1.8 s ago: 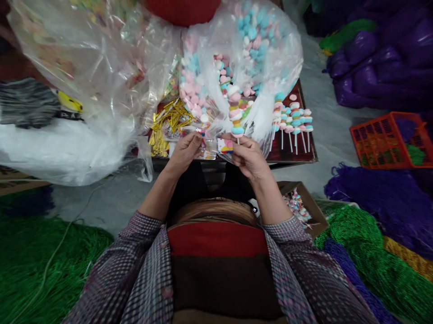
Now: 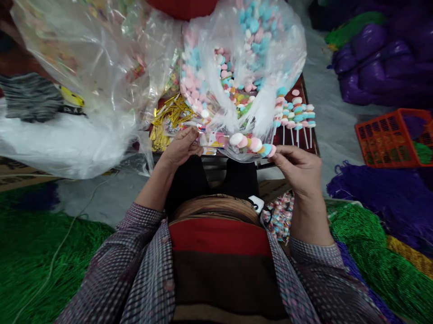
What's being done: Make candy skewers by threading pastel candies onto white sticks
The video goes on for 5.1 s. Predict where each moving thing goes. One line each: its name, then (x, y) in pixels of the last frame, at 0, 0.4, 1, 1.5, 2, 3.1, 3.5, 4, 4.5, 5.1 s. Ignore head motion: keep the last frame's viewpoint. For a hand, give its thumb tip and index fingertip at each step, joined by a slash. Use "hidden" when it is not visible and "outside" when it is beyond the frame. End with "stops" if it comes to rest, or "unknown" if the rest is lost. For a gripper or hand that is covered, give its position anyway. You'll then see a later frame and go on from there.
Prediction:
pastel candy skewer: (255, 146) (252, 146) (250, 148) (247, 149) (237, 145) (214, 139) (213, 136) (216, 136) (218, 139) (218, 133)
clear printed candy wrapper: (204, 137) (207, 139) (207, 138) (210, 138) (218, 135) (203, 123) (203, 121) (205, 123) (212, 126) (213, 122)
left hand: (202, 125)/(195, 140) (207, 124)/(198, 140) (207, 129)/(202, 140) (213, 130)/(204, 144) (194, 108)/(216, 117) (215, 111)/(220, 122) (217, 109)/(223, 119) (209, 111)/(220, 114) (221, 120)/(226, 132) (227, 128)/(234, 135)
right hand: (269, 154)/(268, 152) (272, 152)/(268, 153) (269, 155)/(266, 154) (267, 156)/(263, 154) (255, 156)/(251, 161) (231, 158)/(226, 157) (228, 157)/(222, 155) (232, 151)/(223, 147) (227, 153)/(220, 147) (227, 155)/(227, 137)

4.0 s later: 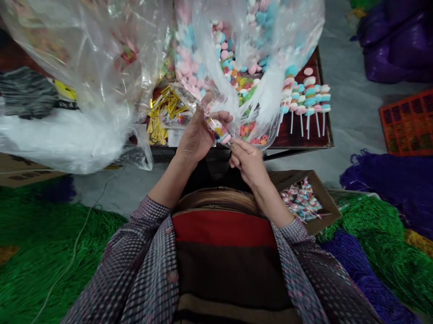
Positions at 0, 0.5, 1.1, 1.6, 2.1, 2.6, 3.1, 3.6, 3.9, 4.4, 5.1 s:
pastel candy skewer: (214, 126) (217, 130) (217, 123) (219, 126) (217, 124) (218, 106) (218, 108) (211, 105) (216, 118) (238, 130) (244, 121)
clear printed candy wrapper: (202, 112) (210, 115) (210, 111) (212, 114) (210, 111) (215, 101) (214, 99) (207, 98) (215, 114) (238, 129) (246, 119)
left hand: (203, 98)/(217, 102) (218, 108)/(224, 121) (225, 116)/(233, 124) (214, 104)/(219, 109) (217, 106)/(223, 114) (234, 128)/(229, 141) (226, 128)/(222, 130) (232, 119)/(236, 114) (232, 137)/(229, 150) unknown
right hand: (231, 142)/(223, 138) (226, 144)/(219, 138) (226, 146)/(226, 127) (232, 145)/(226, 134) (227, 143)/(223, 150) (237, 140)/(234, 149) (237, 138)/(234, 148) (228, 146)/(227, 156) (238, 142)/(236, 142) (225, 138)/(223, 137) (232, 127)/(235, 114)

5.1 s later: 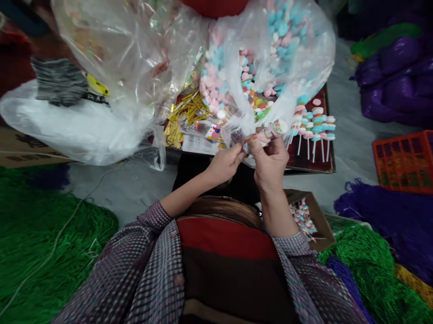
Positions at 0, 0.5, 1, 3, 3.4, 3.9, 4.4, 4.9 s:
pastel candy skewer: (262, 138) (229, 125) (149, 100) (221, 112) (234, 127) (228, 116) (230, 111) (233, 112)
clear printed candy wrapper: (265, 136) (231, 123) (146, 94) (222, 108) (237, 123) (230, 113) (232, 107) (232, 110)
gold twist tie: hidden hidden (185, 110) (208, 128) (219, 146) (222, 138) (223, 133) hidden
left hand: (249, 153)/(244, 158) (220, 139)/(221, 145) (157, 115)/(161, 122) (210, 125)/(214, 133) (221, 135)/(215, 153) (218, 121)/(219, 145) unknown
right hand: (253, 141)/(254, 130) (222, 118)/(220, 120) (188, 112)/(184, 114) (214, 133)/(213, 138) (216, 141)/(224, 146) (222, 132)/(224, 142) (223, 132)/(222, 137) (233, 122)/(231, 128)

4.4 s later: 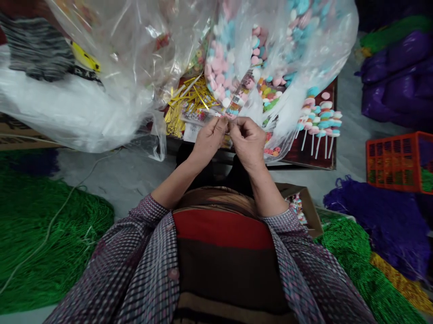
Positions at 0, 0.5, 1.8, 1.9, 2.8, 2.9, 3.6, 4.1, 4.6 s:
pastel candy skewer: (239, 99) (243, 100) (299, 200) (296, 201) hidden hidden hidden hidden hidden
clear printed candy wrapper: (242, 95) (243, 97) (300, 202) (298, 202) hidden hidden hidden hidden hidden
clear printed candy wrapper: hidden hidden (215, 125) (214, 123) (234, 125) (234, 125) (243, 129) (247, 130) (230, 119)
right hand: (229, 123)/(227, 127) (242, 111)/(239, 117) (294, 192)/(295, 195) (293, 202)/(295, 204) (240, 125)/(237, 125) (240, 123)/(238, 127) (268, 128)/(261, 144) (279, 133)/(274, 156) (319, 129)/(318, 130)

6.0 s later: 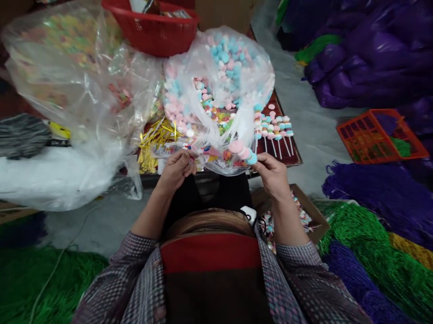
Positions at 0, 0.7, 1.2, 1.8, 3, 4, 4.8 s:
pastel candy skewer: (245, 154) (240, 150) (226, 137) (248, 139) (242, 153) (262, 131) (235, 130)
left hand: (190, 155)/(193, 158) (193, 153)/(198, 155) (204, 157)/(208, 160) (191, 155)/(196, 157) (197, 155)/(200, 159) (202, 152)/(199, 165) (202, 153)/(201, 160)
right hand: (250, 162)/(251, 163) (253, 158)/(253, 159) (233, 152)/(235, 152) (249, 157)/(250, 158) (258, 161)/(258, 161) (226, 153)/(225, 148) (217, 153)/(219, 156)

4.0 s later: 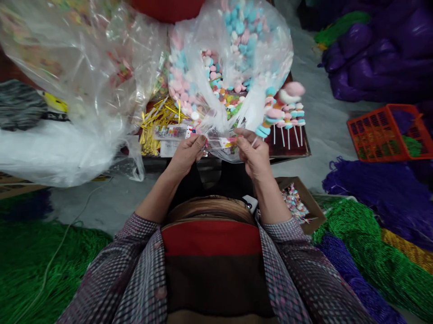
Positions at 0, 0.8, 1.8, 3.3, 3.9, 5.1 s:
clear printed candy wrapper: (202, 139) (200, 134) (187, 136) (191, 138) (192, 139) (196, 140)
pastel candy skewer: (276, 114) (245, 113) (243, 145) (244, 151) (242, 157) (237, 156)
left hand: (208, 134)/(204, 149) (207, 136)/(205, 144) (196, 134)/(198, 142) (201, 138)/(201, 147) (205, 143)/(206, 150) (209, 142)/(208, 147)
right hand: (234, 137)/(232, 133) (224, 137)/(225, 141) (264, 154)/(258, 153) (266, 158)/(263, 158) (261, 160)/(261, 162) (255, 162)/(255, 168)

